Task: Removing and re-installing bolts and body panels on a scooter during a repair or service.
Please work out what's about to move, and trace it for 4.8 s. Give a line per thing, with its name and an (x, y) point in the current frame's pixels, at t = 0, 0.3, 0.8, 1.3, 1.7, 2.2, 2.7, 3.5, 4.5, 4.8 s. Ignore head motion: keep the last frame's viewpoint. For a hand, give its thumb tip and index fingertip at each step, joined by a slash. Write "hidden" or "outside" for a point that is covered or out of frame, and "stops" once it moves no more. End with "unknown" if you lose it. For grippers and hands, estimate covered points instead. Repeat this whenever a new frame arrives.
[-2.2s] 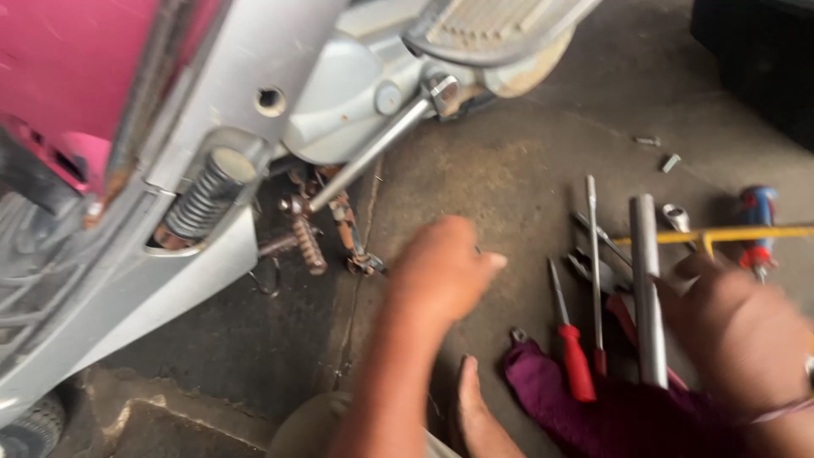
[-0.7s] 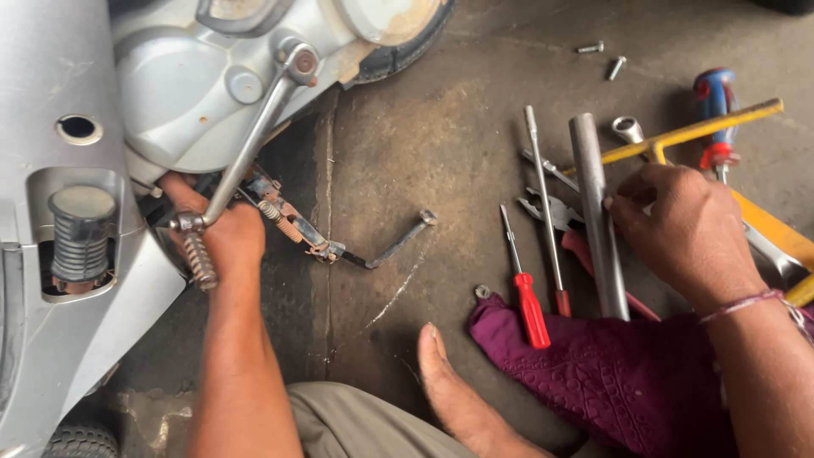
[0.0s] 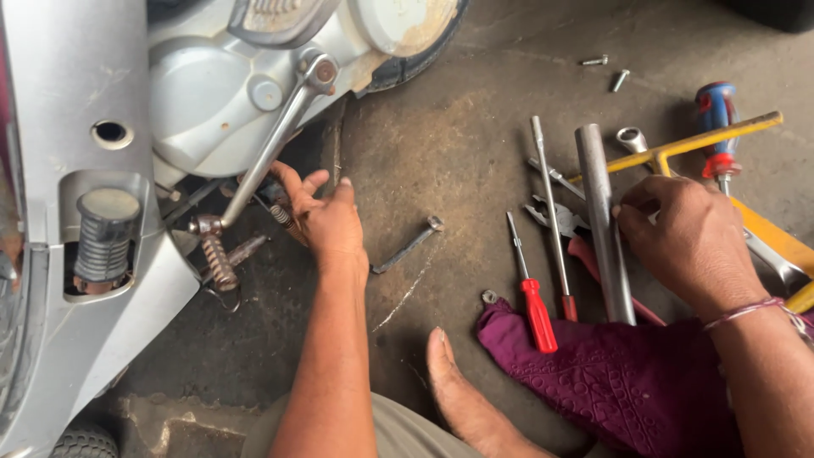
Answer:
left hand: (346, 181)/(274, 162) (349, 205)/(270, 156) (339, 220)/(286, 156) (213, 179)/(231, 184) (235, 184)/(244, 189) (269, 180)/(263, 191) (391, 177)/(358, 148) (473, 177)/(471, 158) (454, 47)/(457, 51) (514, 144)/(504, 161)
right hand: (625, 215)/(634, 206) (631, 216)/(628, 206) (634, 208)/(631, 199) (625, 209)/(629, 202) (631, 210)/(626, 201) (631, 220)/(629, 210) (629, 218)/(624, 211) outside (689, 214)/(707, 128) (681, 212)/(703, 126)

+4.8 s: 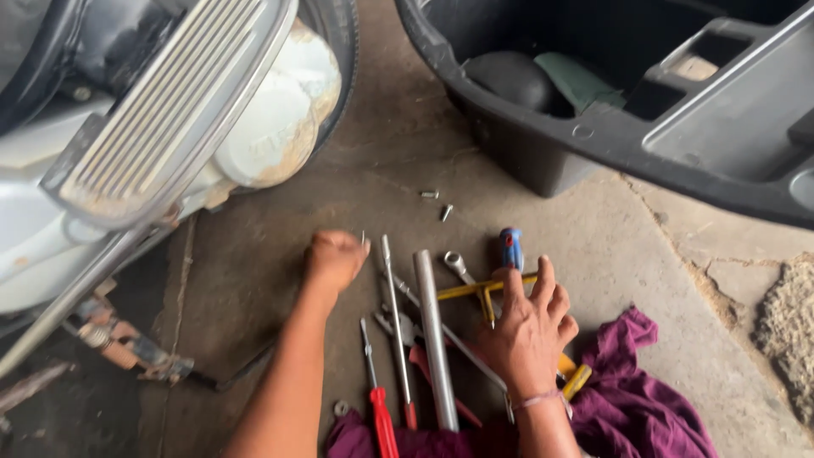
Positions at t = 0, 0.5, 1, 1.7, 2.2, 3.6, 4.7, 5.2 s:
yellow T-handle socket wrench: (476, 359) (476, 359) (476, 359) (497, 373) (551, 318) (383, 262) (359, 261) (353, 256)
small silver bolt: (364, 238) (350, 265) stops
long thin nut driver with red handle: (397, 331) (397, 331) (401, 349) (431, 353) (408, 368) stops
left hand: (370, 245)/(360, 258) (341, 285)/(346, 286) (417, 365)/(408, 353) (435, 395)/(432, 378) (447, 307)/(457, 317) (332, 227)/(288, 198) (386, 292)/(389, 287) (389, 293)/(392, 277)
right hand: (487, 330)/(500, 268) (487, 318)/(508, 267) (489, 441)/(453, 407) (508, 398)/(525, 377) (560, 365)/(576, 340) (413, 285)/(405, 279) (454, 220)/(448, 236) (449, 212)/(442, 228)

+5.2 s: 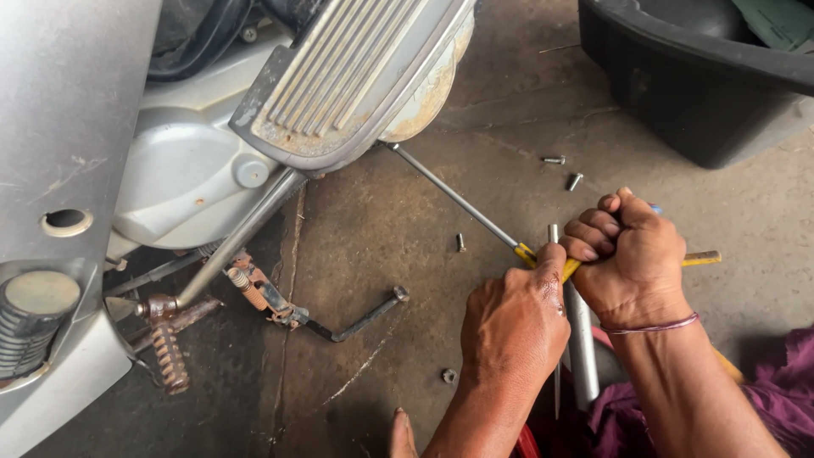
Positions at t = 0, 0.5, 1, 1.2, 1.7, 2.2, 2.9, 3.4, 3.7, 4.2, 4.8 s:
yellow T-handle socket wrench: (501, 235) (501, 236) (509, 233) (511, 226) (519, 212) (514, 226) (510, 229) (515, 220) (509, 224) (499, 224) (512, 251)
left hand: (551, 280)/(550, 262) (547, 289)/(551, 263) (568, 266)/(553, 251) (578, 268)/(565, 255) (524, 230)/(537, 205) (585, 255)/(561, 255) (591, 246)/(554, 227) (539, 215)/(523, 198) (657, 271)/(620, 242) (626, 242)/(616, 203) (577, 298)/(588, 226)
right hand: (621, 190)/(617, 209) (624, 186)/(623, 205) (592, 213)/(595, 239) (446, 326)/(478, 332) (624, 226)/(576, 246) (606, 224)/(586, 227) (562, 235)/(563, 225) (572, 245)/(532, 238) (528, 271)/(531, 254) (532, 283)/(522, 275) (601, 270)/(615, 223)

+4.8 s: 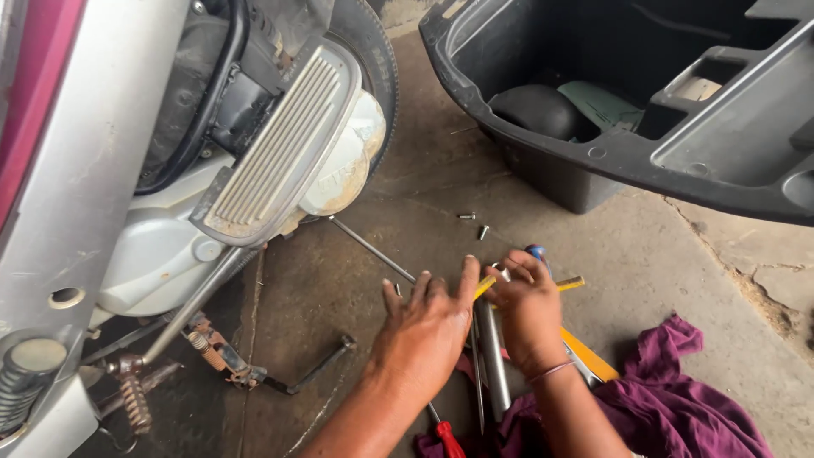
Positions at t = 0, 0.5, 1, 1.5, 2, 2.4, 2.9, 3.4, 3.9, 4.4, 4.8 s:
yellow T-handle socket wrench: (420, 284) (414, 275) (397, 289) (408, 280) (412, 273) (428, 278) (405, 270) (433, 275) (426, 276) (412, 262) (422, 285)
left hand: (461, 313)/(463, 259) (461, 317)/(456, 298) (462, 308)/(444, 289) (472, 276)/(452, 289) (502, 278)/(506, 264) (457, 328)/(465, 312) (421, 314)/(433, 291) (500, 278)/(471, 250) (475, 305)/(489, 266) (475, 302)/(461, 273) (501, 327)/(473, 304)
right hand: (492, 291)/(499, 254) (512, 238)/(490, 234) (440, 270)/(423, 266) (465, 298)/(441, 288) (467, 296)/(455, 289) (500, 250)/(483, 247) (382, 280)/(384, 263) (485, 286)/(450, 284) (472, 272)/(459, 272) (376, 275)/(377, 249) (527, 294)/(506, 309)

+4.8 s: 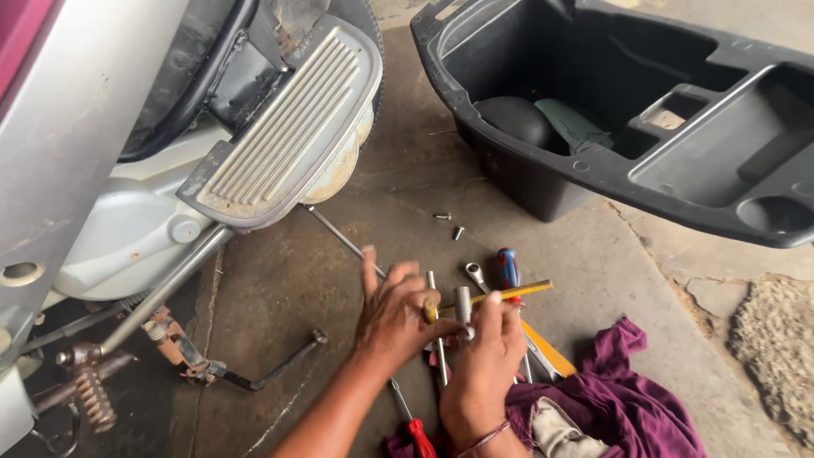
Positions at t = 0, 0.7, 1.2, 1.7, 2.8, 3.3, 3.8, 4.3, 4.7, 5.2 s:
yellow T-handle socket wrench: (390, 281) (386, 268) (384, 256) (395, 270) (383, 266) (388, 268) (392, 266) (386, 265) (386, 264) (393, 264)
left hand: (465, 326)/(438, 303) (386, 265)/(392, 268) (386, 253)/(393, 262) (382, 262)/(388, 268) (374, 253)/(378, 254) (373, 249)/(383, 248) (375, 251)/(383, 246) (367, 247)/(372, 246) (363, 242)/(368, 241) (366, 242)/(370, 236)
right hand: (494, 295)/(473, 309) (400, 308)/(398, 296) (448, 280)/(422, 311) (426, 309)/(444, 283) (403, 311)/(420, 272) (418, 283)/(407, 299) (441, 300)/(444, 288) (411, 310)/(417, 292) (419, 301)/(435, 286) (461, 278)/(417, 328)

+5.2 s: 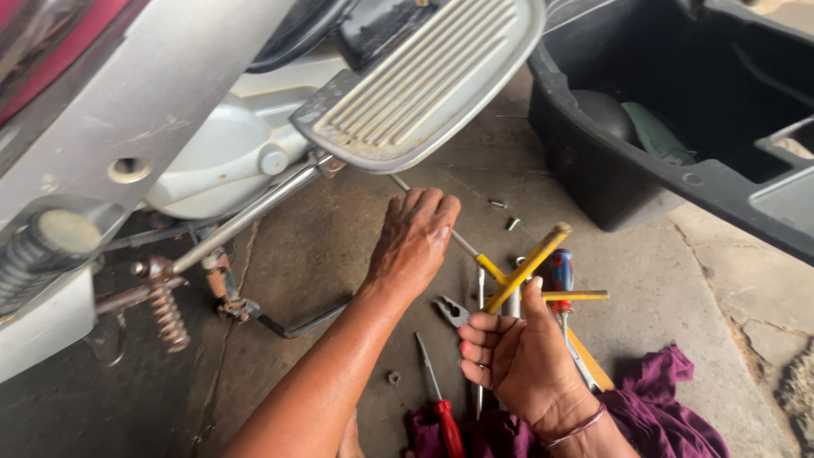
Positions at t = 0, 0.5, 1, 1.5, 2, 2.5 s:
yellow T-handle socket wrench: (468, 248) (465, 253) (471, 260) (542, 245) stops
left hand: (444, 219)/(450, 213) (444, 221)/(447, 215) (446, 230)/(456, 224) (372, 171)/(373, 168) (359, 138)/(373, 129) (365, 142)/(378, 135)
right hand: (540, 278)/(480, 321) (495, 316)/(492, 325) (500, 286)/(501, 271) (583, 254)/(570, 260) (570, 251)/(558, 258) (570, 252)/(557, 258)

